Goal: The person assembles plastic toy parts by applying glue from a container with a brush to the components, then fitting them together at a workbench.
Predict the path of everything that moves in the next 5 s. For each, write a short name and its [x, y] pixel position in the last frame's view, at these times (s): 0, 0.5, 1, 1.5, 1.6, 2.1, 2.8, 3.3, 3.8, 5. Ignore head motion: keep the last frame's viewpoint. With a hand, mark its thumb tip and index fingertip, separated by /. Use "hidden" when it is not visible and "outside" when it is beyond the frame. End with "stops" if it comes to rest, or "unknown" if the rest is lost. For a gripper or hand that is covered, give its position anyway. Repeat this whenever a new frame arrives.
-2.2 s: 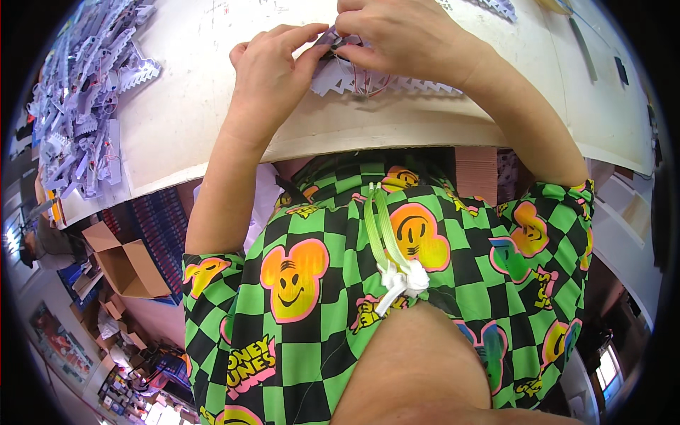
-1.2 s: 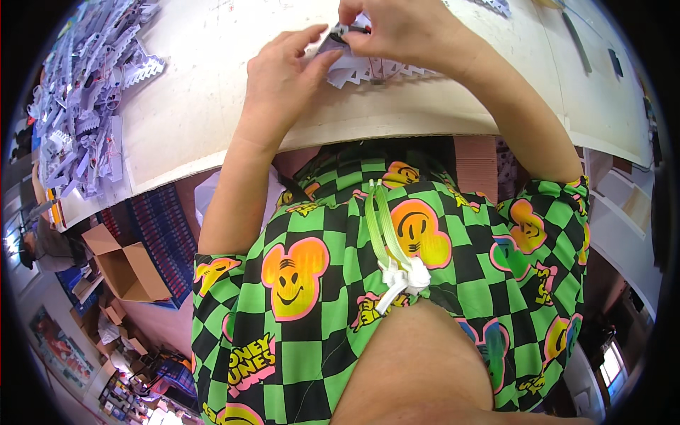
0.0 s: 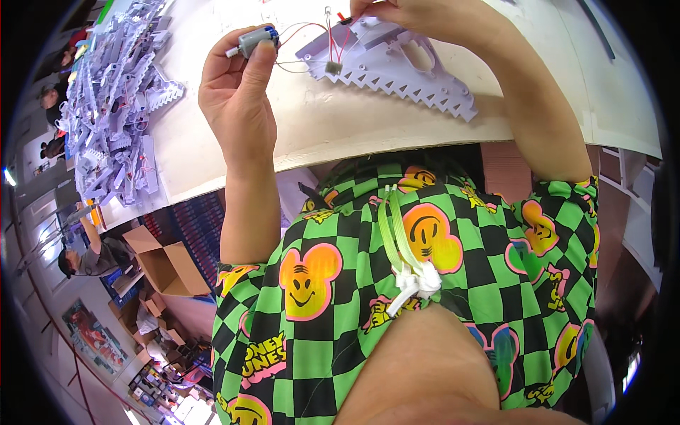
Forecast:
small motor with wiring harness: [257, 42] [248, 43] [294, 25] [315, 12] outside [311, 2] [220, 18] [280, 20] [303, 24] [314, 28]
left hand: [264, 49]/[251, 28] [249, 44]/[240, 33] [279, 27]/[291, 17] [307, 28]/[293, 6] [312, 31]/[293, 9] [318, 4]/outside [200, 25]/[203, 5] [277, 25]/[268, 0] [310, 40]/[291, 15] [320, 44]/[303, 18]
right hand: [375, 12]/[363, 11] outside outside [333, 9]/[323, 3] outside outside outside outside [337, 23]/[339, 8] [361, 16]/[351, 15]

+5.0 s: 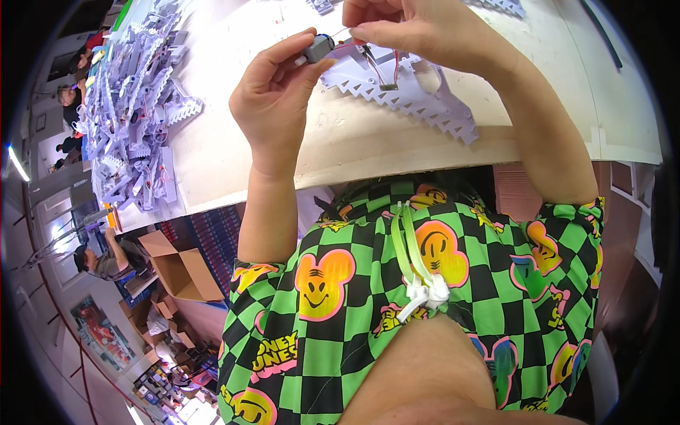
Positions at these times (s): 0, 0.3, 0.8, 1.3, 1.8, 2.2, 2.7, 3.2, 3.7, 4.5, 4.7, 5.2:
small motor with wiring harness: [319, 47] [324, 44] [326, 43] [330, 43] [330, 40] [342, 62] [395, 8] outside [359, 96] [351, 61] [350, 34] [348, 47]
small lavender gearbox housing: hidden hidden hidden hidden hidden hidden hidden hidden hidden [295, 30] [296, 95] [307, 103]
left hand: [328, 62]/[307, 36] [333, 56]/[323, 35] [336, 55]/[323, 35] [335, 56]/[317, 31] [336, 54]/[319, 28] [342, 82]/[331, 50] [313, 29]/[314, 19] [332, 60]/[336, 56] [292, 0]/outside [290, 45]/[292, 21] [280, 98]/[293, 75] [324, 113]/[308, 84]
right hand: [365, 33]/[356, 30] [366, 26]/[353, 28] [365, 42]/[359, 43] [358, 32]/[355, 36] [359, 31]/[351, 34] [356, 61]/[346, 52] outside outside [367, 94]/[363, 80] [363, 69]/[352, 52] [359, 38]/[352, 25] [357, 57]/[349, 44]

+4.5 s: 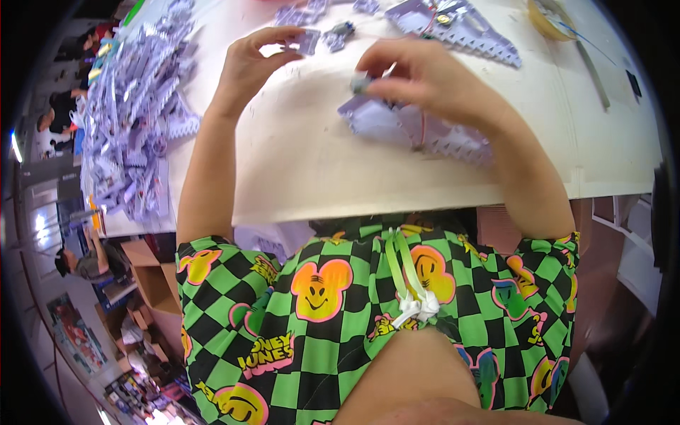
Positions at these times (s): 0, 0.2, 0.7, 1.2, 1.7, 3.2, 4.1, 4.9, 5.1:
small motor with wiring harness: [361, 84] [351, 67] [340, 93] [318, 129] [320, 135] [322, 129] [285, 165] stops
small lavender gearbox housing: [304, 41] [292, 119] [297, 139] [312, 144] [312, 147] [314, 144] [282, 176] stops
left hand: [298, 58]/[303, 33] [283, 112]/[299, 89] [328, 131]/[314, 101] [334, 143]/[318, 113] [336, 140]/[325, 118] [305, 147]/[300, 125] [362, 4]/outside [432, 18]/[437, 14] [423, 13]/[425, 13]
right hand: [373, 95]/[364, 76] [373, 63]/[366, 47] [370, 83]/[363, 68] [348, 112]/[339, 98] [347, 123]/[343, 113] [487, 103]/[482, 94] [476, 16]/[471, 2] [473, 31]/[472, 24] [456, 23]/[456, 17]

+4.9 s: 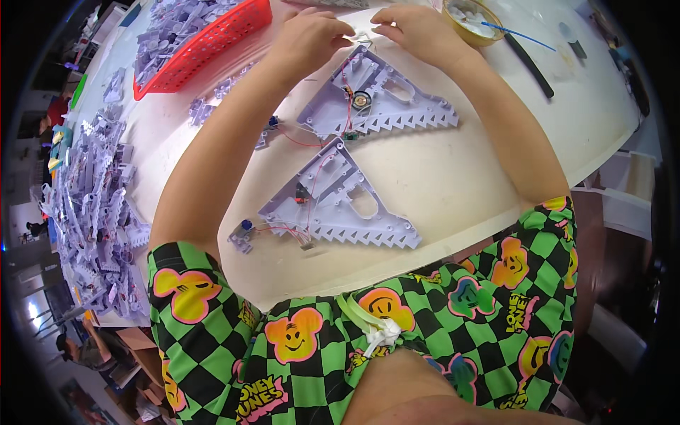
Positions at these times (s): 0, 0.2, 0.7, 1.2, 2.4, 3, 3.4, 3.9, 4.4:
left hand: [338, 40]/[342, 34] [329, 38]/[331, 37] [350, 41]/[352, 40] [335, 44]/[338, 38] [336, 44]/[336, 45] [196, 137]/[203, 131] [232, 221]/[232, 205] [238, 218]/[237, 199] [240, 220]/[238, 201]
right hand: [380, 37]/[379, 30] [362, 36]/[362, 29] [368, 33]/[367, 31] [364, 30]/[367, 32] [390, 33]/[393, 34] [305, 98]/[307, 99] [278, 187]/[276, 182] [273, 178]/[271, 174] [284, 183]/[274, 180]

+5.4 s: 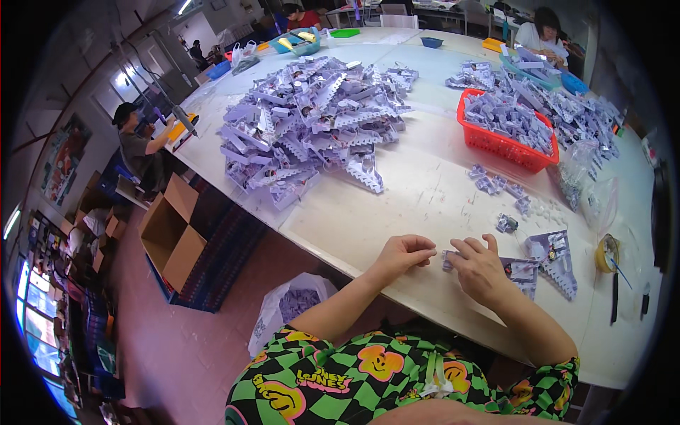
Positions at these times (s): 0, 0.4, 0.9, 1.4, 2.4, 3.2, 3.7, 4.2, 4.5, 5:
small lavender gearbox housing: [447, 260] [447, 260] [447, 260] [447, 261] [448, 259] [449, 259] [452, 262] [431, 262] stops
blue-handled brush: [602, 271] [602, 271] [602, 271] [602, 271] [602, 271] [602, 271] [602, 271] [602, 271] [607, 249] [596, 252]
left hand: [431, 253]/[434, 247] [448, 278]/[453, 258] [439, 265]/[442, 246] [450, 268]/[448, 252] [450, 268]/[448, 248] [443, 267]/[446, 249] [434, 271]/[437, 259] [404, 246]/[407, 237] [403, 247]/[408, 239] [412, 250]/[417, 242]
right hand: [461, 267]/[452, 256] [454, 282]/[460, 277] [473, 273]/[473, 266] [459, 264]/[460, 258] [460, 257]/[459, 251] [477, 267]/[477, 264] [574, 283]/[579, 271] [592, 261]/[598, 266] [599, 248]/[599, 250] [619, 252]/[616, 250]

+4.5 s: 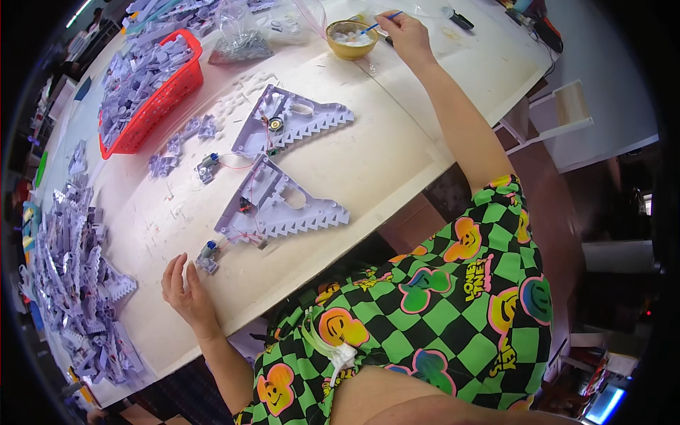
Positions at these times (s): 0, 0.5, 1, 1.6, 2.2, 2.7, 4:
blue-handled brush: [380, 23] [365, 41] [399, 27] [381, 28] [366, 36] [289, 34] [190, 187]
left hand: [189, 265]/[183, 255] [196, 256]/[190, 247] [166, 247]/[161, 235] [166, 198]/[164, 186] [169, 203]/[167, 192] [195, 183]/[175, 161] [224, 181]/[210, 167]
right hand: [378, 19]/[379, 21] [411, 5]/[405, 6] [423, 6]/[414, 11] [401, 7]/[396, 12] [385, 7]/[384, 16] outside [253, 125]/[244, 117]

